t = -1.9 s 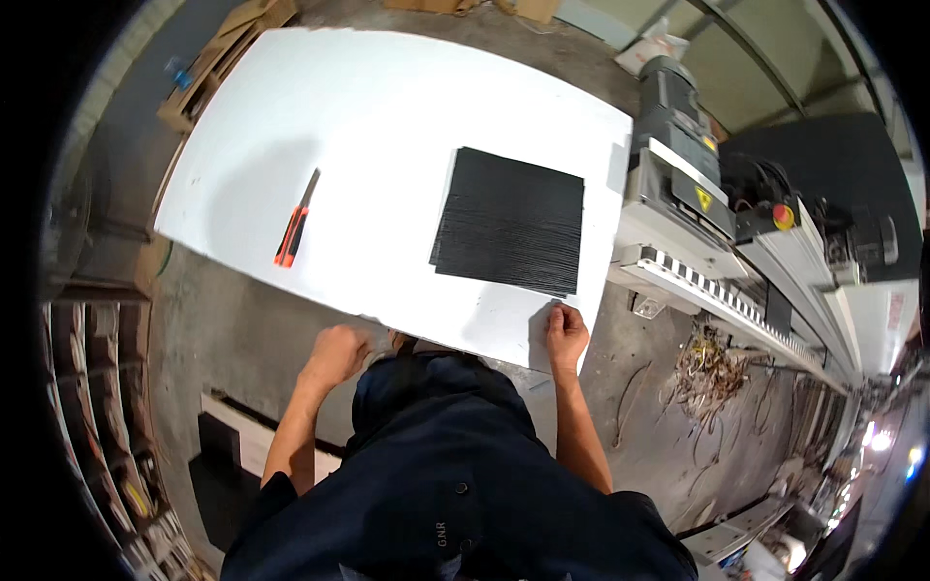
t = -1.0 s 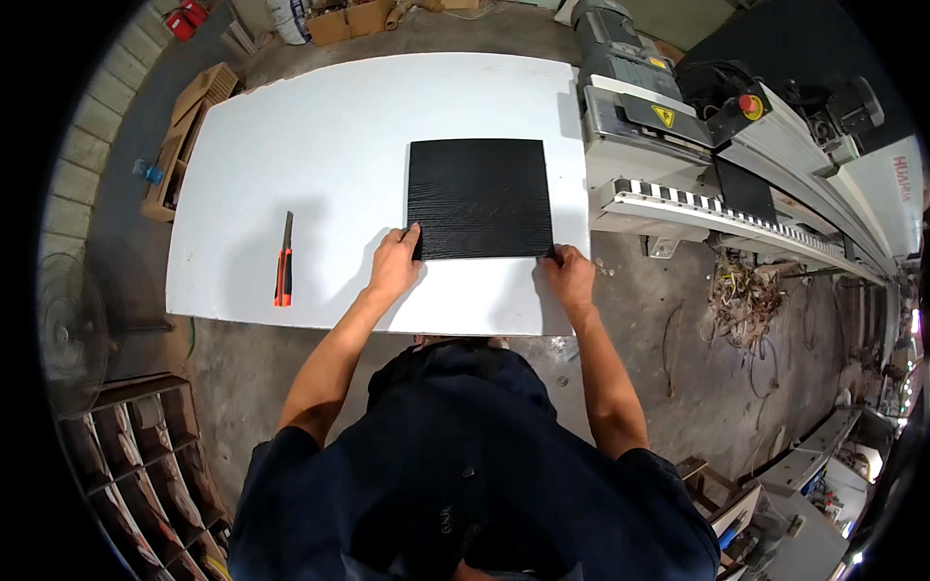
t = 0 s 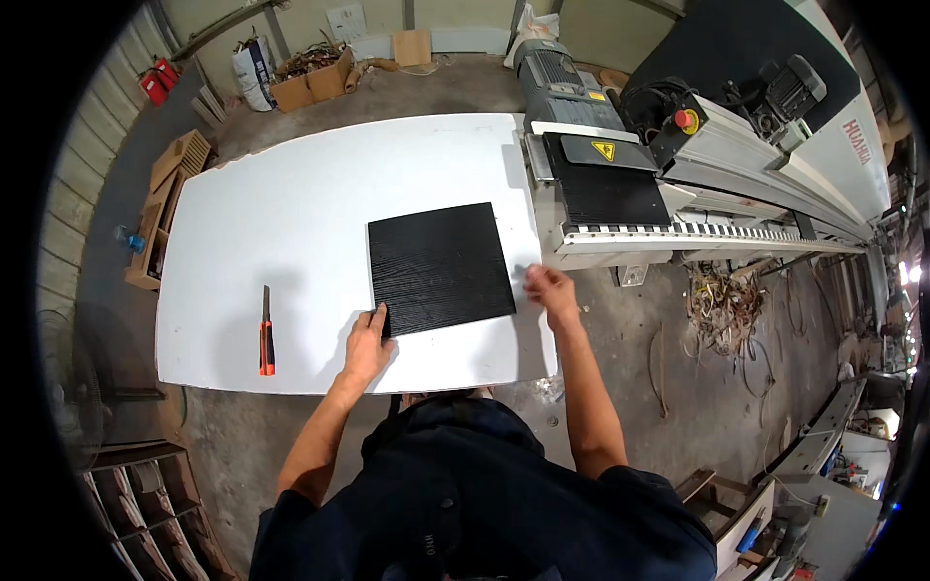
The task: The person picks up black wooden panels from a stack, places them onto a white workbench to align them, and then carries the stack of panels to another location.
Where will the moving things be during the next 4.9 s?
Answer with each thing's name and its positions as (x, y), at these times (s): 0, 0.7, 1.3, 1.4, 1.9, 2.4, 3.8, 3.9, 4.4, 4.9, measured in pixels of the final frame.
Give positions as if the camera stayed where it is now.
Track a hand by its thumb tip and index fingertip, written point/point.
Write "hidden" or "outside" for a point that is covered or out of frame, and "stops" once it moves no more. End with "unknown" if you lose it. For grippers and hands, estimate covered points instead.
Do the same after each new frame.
stack of black wooden panels: (440, 269) (411, 264) (437, 268) (438, 267) (440, 259) (444, 262) (432, 261) (435, 264) stops
black wooden panel: (607, 189) (519, 226) (439, 267) (441, 265) hidden hidden hidden hidden hidden hidden
black wooden panel: hidden hidden hidden hidden hidden hidden (545, 213) (545, 213) (545, 213) (568, 195)
left hand: (391, 344)/(381, 306) (458, 278)/(457, 265) (397, 313)/(372, 286) (415, 331)/(386, 290) (427, 333)/(397, 283) (423, 309)/(400, 280) (398, 332)/(383, 293) (400, 334)/(385, 297) (394, 339)/(378, 299) (428, 317)/(412, 289)
right hand: (520, 277)/(526, 281) (476, 285)/(467, 294) (511, 296)/(515, 298) (509, 285)/(515, 278) (513, 274)/(521, 275) (518, 281)/(532, 261) (519, 309)/(517, 280) (520, 311)/(519, 282) (514, 317)/(518, 285) (559, 204)/(546, 208)

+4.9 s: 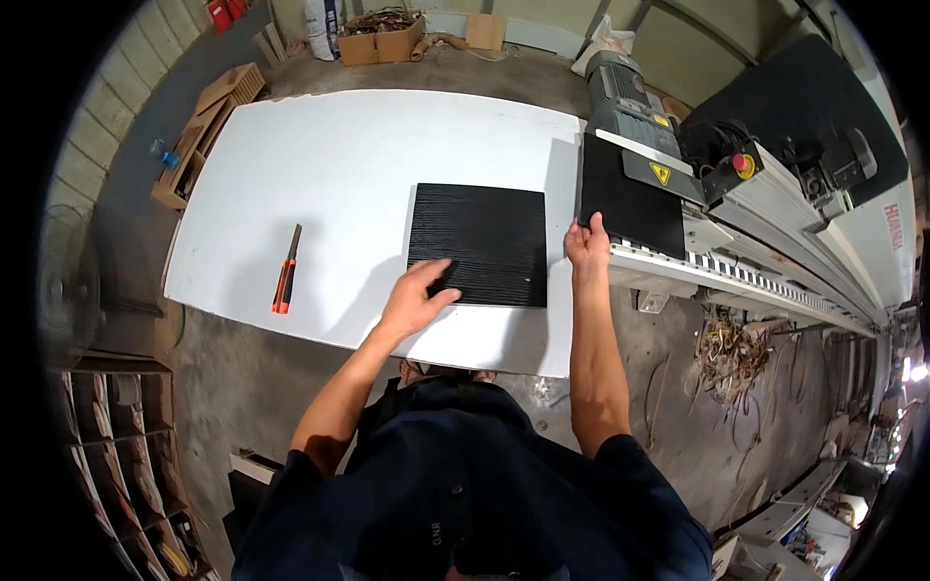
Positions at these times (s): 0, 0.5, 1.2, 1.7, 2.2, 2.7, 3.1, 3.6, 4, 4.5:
stack of black wooden panels: (478, 244) (478, 244) (473, 245) (473, 245) (476, 244) (519, 345) (519, 350) (530, 272) (494, 255) (489, 253)
black wooden panel: (629, 203) (471, 240) (421, 250) (424, 247) hidden hidden hidden hidden hidden hidden
left hand: (455, 293)/(445, 262) (447, 266)/(446, 238) (415, 305)/(406, 262) (415, 306)/(406, 265) (422, 247)/(417, 242) (472, 325)/(466, 295) (497, 316)/(488, 302) (451, 280)/(456, 217) (421, 264)/(420, 224) (415, 251)/(399, 212)
right hand: (601, 214)/(588, 215) (454, 296)/(447, 298) (538, 310)/(551, 294) (542, 311)/(551, 296) (540, 260)/(547, 258) (575, 374)/(572, 393) (579, 378)/(567, 380) (577, 332)/(587, 325) (546, 293)/(562, 271) (564, 290)/(578, 268)

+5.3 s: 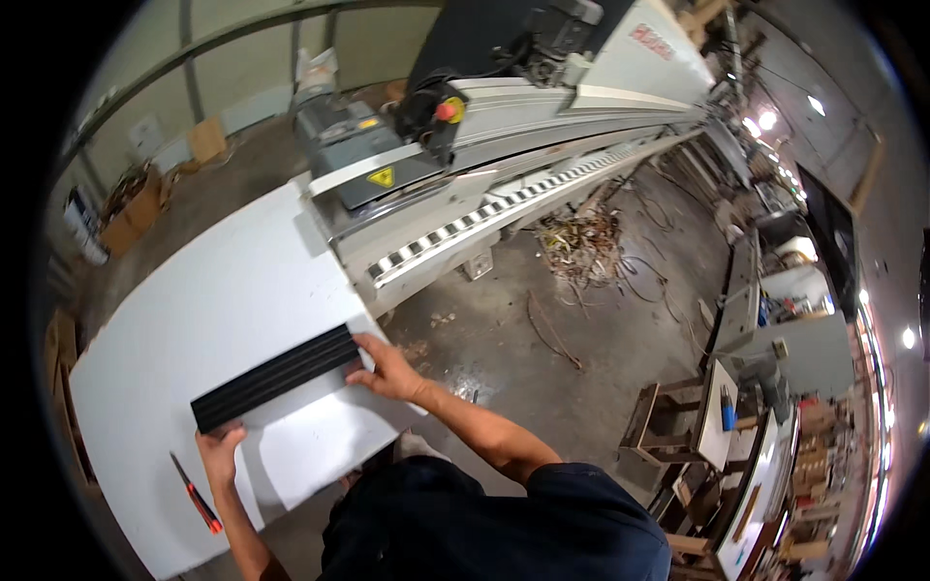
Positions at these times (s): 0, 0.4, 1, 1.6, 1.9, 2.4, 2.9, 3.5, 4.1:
stack of black wooden panels: (279, 381) (279, 395) (356, 470) outside outside outside outside outside outside
left hand: (240, 431)/(227, 411) (238, 441)/(229, 423) (288, 467)/(288, 431) outside outside outside outside outside outside
right hand: (353, 378)/(353, 336) (352, 399)/(352, 352) (412, 505)/(429, 480) outside outside outside outside outside outside

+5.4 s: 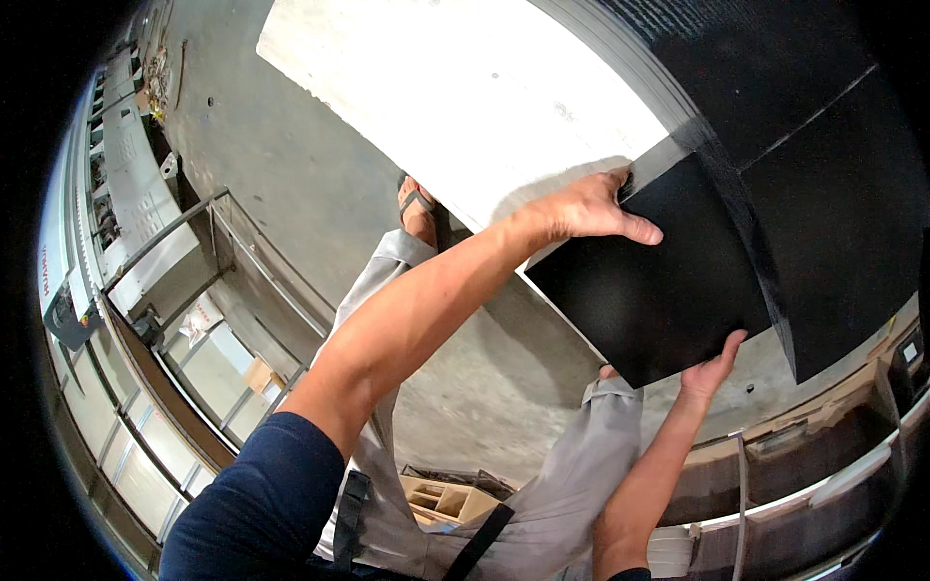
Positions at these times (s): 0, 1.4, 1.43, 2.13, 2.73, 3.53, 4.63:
stack of black wooden panels: (654, 273) (672, 263) (671, 264) (659, 266) (665, 271) (690, 287) (653, 252)
left hand: (660, 241)/(626, 175) (639, 226)/(612, 165) (639, 225)/(612, 165) (628, 219)/(601, 169) (576, 235)/(564, 202) (585, 239)/(566, 198) (531, 211)/(547, 232)
right hand: (745, 332)/(731, 310) (751, 309)/(744, 290) (751, 310)/(744, 291) (752, 305)/(743, 282) (756, 313)/(741, 307) (751, 305)/(743, 294) (753, 319)/(752, 296)

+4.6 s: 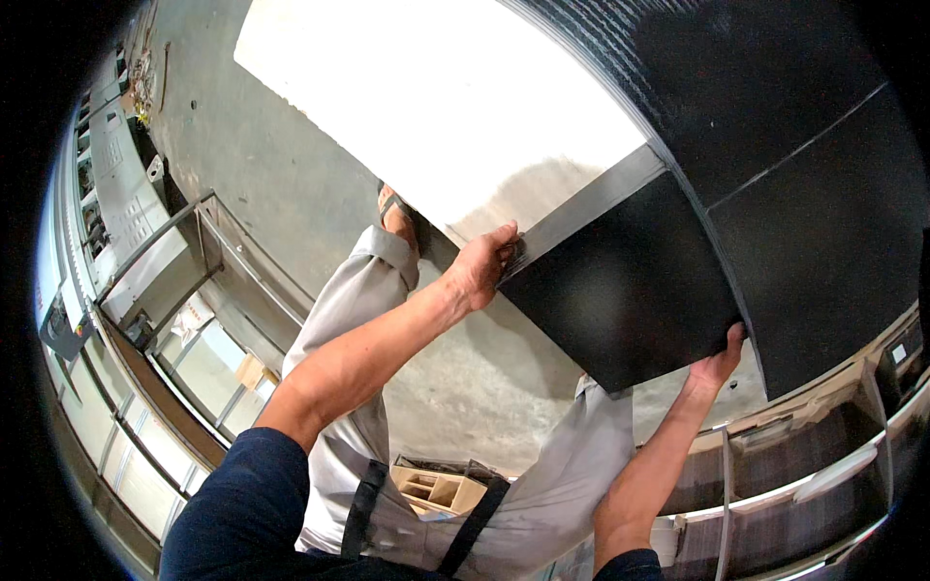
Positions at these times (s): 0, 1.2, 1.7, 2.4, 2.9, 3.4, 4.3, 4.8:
stack of black wooden panels: (628, 279) (633, 291) (635, 321) (635, 321) (635, 321) hidden hidden hidden
left hand: (513, 221)/(528, 240) (481, 211)/(539, 245) (401, 371)/(412, 374) (350, 432)/(360, 440) (273, 429)/(281, 422) (217, 393)/(221, 387) (139, 351)/(141, 344) (132, 338)/(135, 330)
right hand: (732, 328)/(733, 303) (650, 378)/(635, 342) (533, 464)/(514, 441) (620, 534)/(639, 513) (359, 448)/(374, 442) (364, 309)/(388, 309) (201, 199)/(213, 207) (125, 245)/(131, 240)

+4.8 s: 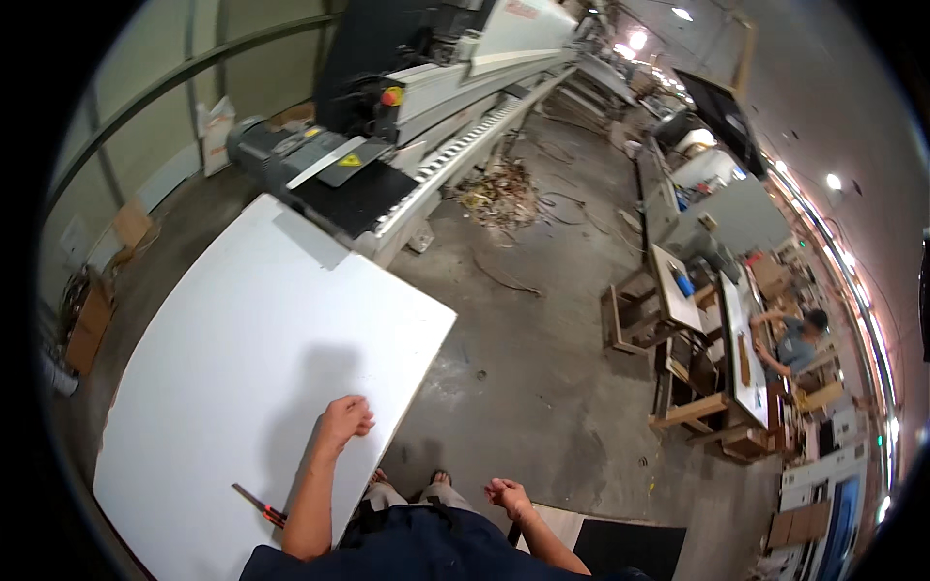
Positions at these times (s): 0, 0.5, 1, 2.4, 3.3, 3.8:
black wooden panel: (359, 195) (359, 195) (355, 218) (314, 342) stops
left hand: (364, 405)/(368, 406) (343, 264)/(346, 272) (328, 269)/(331, 272) (316, 378)/(287, 361) (315, 374)/(287, 354) unknown
right hand: (493, 482)/(490, 485) (497, 455)/(497, 462) (499, 421)/(496, 428) (372, 367)/(375, 337) unknown

